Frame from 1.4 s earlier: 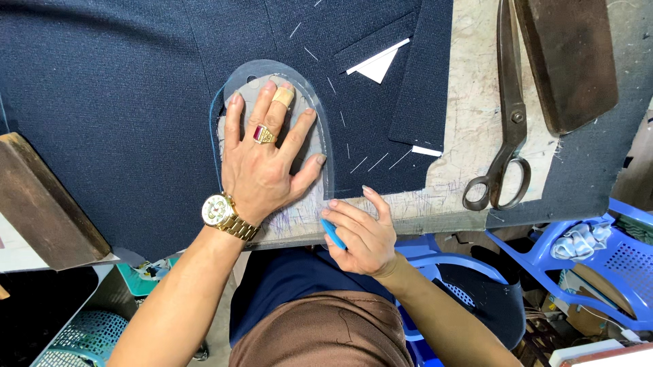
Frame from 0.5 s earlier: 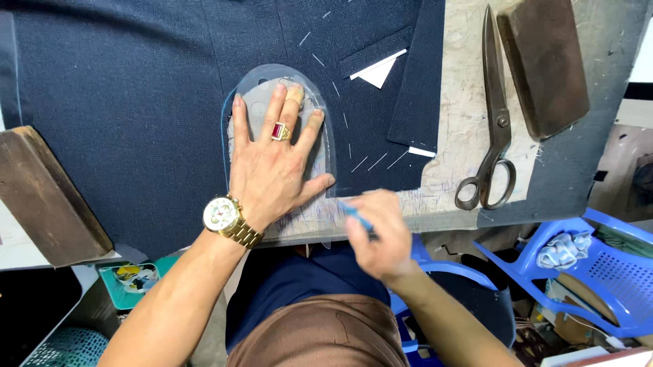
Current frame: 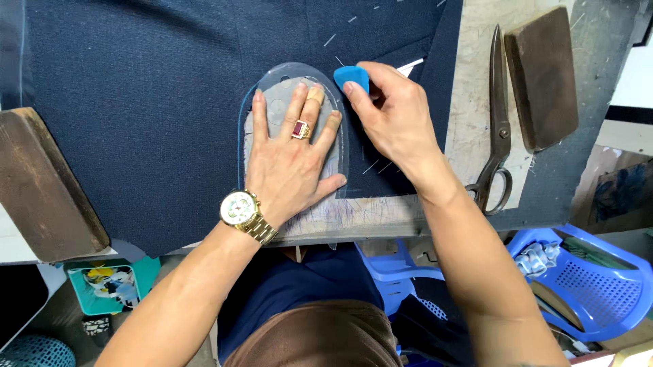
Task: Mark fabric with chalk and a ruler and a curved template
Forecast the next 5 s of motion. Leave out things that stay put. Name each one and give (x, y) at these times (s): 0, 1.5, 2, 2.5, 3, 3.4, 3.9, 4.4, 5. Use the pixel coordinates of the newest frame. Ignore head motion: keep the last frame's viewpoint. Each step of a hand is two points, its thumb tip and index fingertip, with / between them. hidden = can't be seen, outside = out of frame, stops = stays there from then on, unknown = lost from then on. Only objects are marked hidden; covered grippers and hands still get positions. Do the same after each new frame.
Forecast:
blue tailor's chalk: (351, 79) (373, 215) (396, 156) (364, 120) (362, 119) (361, 117) (360, 114) stops
clear curved template: (296, 145) (296, 144) (299, 144) (305, 141) (304, 135) (303, 132) stops
left hand: (342, 179)/(337, 112) (347, 180)/(339, 113) (342, 142)/(330, 94) (348, 137)/(332, 94) (345, 136)/(334, 95) (342, 136)/(336, 97) (342, 136)/(340, 97) unknown
right hand: (350, 86)/(352, 82) (372, 223)/(372, 233) (398, 157)/(393, 158) (363, 119)/(360, 117) (359, 121)/(359, 120) (360, 119)/(360, 118) (359, 117)/(360, 116) stops

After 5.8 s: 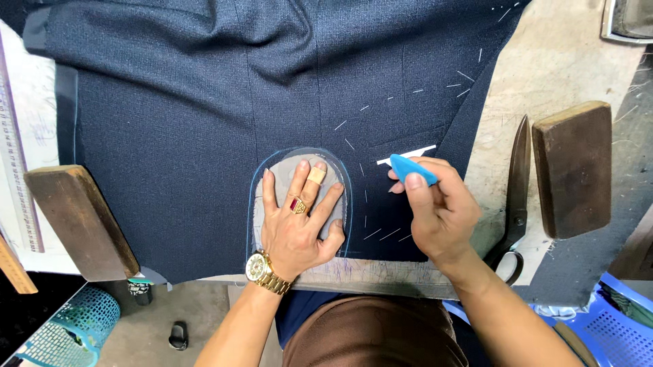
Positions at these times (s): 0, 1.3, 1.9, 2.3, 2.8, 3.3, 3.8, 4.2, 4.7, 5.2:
blue tailor's chalk: (411, 170) (401, 165) (403, 164) (400, 166) (379, 157) (366, 142) (317, 151) (305, 151) (322, 153) (346, 166)
right hand: (412, 178)/(404, 172) (402, 166)/(394, 166) (405, 166)/(397, 164) (402, 167)/(395, 165) (383, 160)/(384, 155) (370, 146)/(370, 141) (324, 152)/(316, 141) (312, 156)/(302, 143) (328, 161)/(324, 147) (343, 173)/(344, 164)

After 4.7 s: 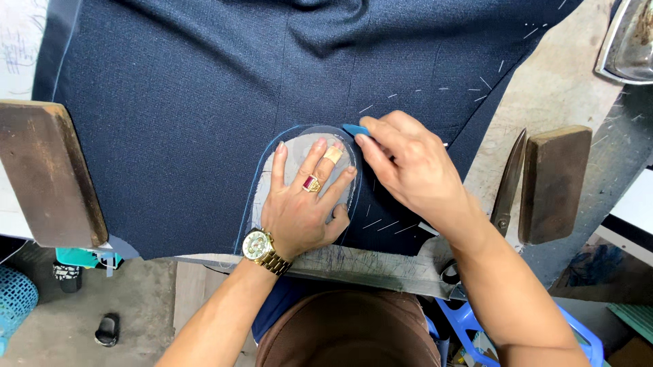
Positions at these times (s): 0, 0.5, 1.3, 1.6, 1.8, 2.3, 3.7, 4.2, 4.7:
blue tailor's chalk: (355, 131) (372, 148) (405, 190) (429, 223) (444, 231) (466, 236) hidden hidden (311, 331)
clear curved template: (307, 190) (307, 190) (305, 193) (302, 220) (299, 241) (138, 212) hidden hidden hidden
left hand: (339, 202)/(357, 168) (339, 203)/(357, 169) (339, 209)/(356, 177) (326, 260)/(335, 234) (313, 284)/(317, 263) (110, 271)/(102, 259) unknown
right hand: (361, 139)/(356, 125) (370, 155)/(370, 146) (406, 196)/(407, 185) (430, 231)/(426, 222) (443, 237)/(439, 233) (457, 244)/(452, 227) unknown

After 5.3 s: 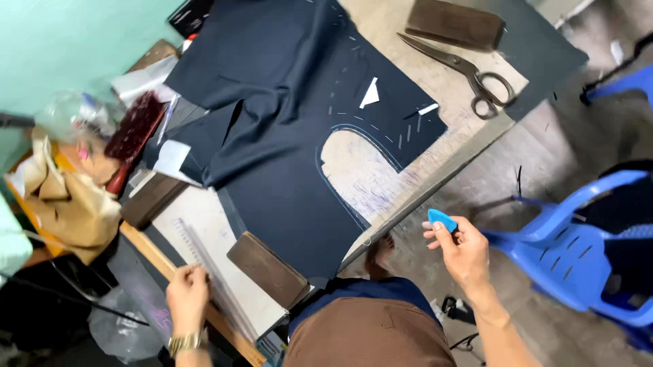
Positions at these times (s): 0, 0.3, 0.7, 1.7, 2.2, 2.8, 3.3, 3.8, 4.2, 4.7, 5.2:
blue tailor's chalk: (442, 220) (418, 207) (350, 149) (337, 124) (333, 122) (336, 124) (334, 122) (333, 129) (332, 128) (329, 128) (331, 133)
clear plastic ruler: (204, 267) (204, 267) (310, 148) (322, 156) (323, 156) (320, 161) (321, 159) (320, 159) (317, 165) stops
left hand: (204, 267)/(198, 268) (215, 203)/(208, 198) (310, 123)/(318, 114) (315, 124)/(325, 115) (315, 123)/(324, 114) (311, 129)/(319, 119) (313, 126)/(321, 117) (310, 129)/(317, 118) (310, 133)/(316, 123) stops
right hand: (436, 221)/(435, 220) (420, 206)/(416, 211) (349, 151)/(348, 155) (335, 126)/(341, 122) (333, 123)/(334, 123) (334, 126)/(337, 125) (333, 122)/(336, 122) (330, 130)/(332, 128) (330, 129)/(334, 127) (327, 131)/(330, 129) (330, 137)/(332, 134)

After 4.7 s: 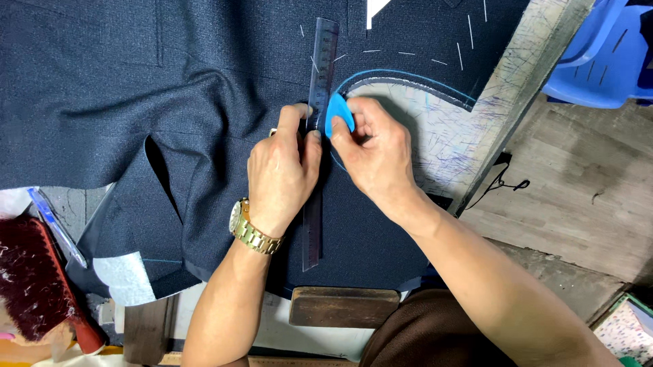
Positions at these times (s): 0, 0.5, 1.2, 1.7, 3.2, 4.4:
blue tailor's chalk: (339, 114) (345, 119) (340, 134) (341, 122) (349, 96) (396, 141)
clear plastic ruler: (319, 144) (318, 151) (320, 150) (320, 158) (317, 112) (297, 137)
left hand: (311, 138)/(309, 115) (311, 147)/(309, 126) (313, 145)/(309, 126) (314, 154)/(310, 134) (308, 121)/(314, 93) (294, 141)/(288, 120)
right hand: (338, 120)/(342, 115) (347, 127)/(348, 119) (340, 137)/(340, 129) (343, 128)/(345, 118) (348, 99)/(349, 94) (393, 148)/(393, 137)

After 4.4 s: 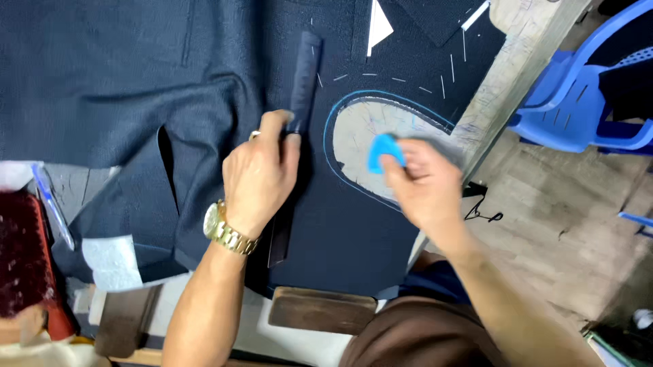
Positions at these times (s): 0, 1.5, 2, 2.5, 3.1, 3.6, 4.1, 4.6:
blue tailor's chalk: (385, 153) (358, 317) outside hidden hidden hidden hidden hidden
clear plastic ruler: (294, 146) (257, 336) stops
navy jacket fabric: (255, 107) (255, 107) (255, 107) (255, 107) (255, 107) (255, 107) (264, 117) (257, 137)
left hand: (296, 143)/(293, 124) (359, 323)/(359, 315) outside (24, 352)/outside (343, 244)/(330, 237) (338, 204)/(305, 200) (341, 207)/(305, 201) (470, 79)/(500, 31)
right hand: (382, 159)/(382, 148) (453, 356)/(436, 348) unknown

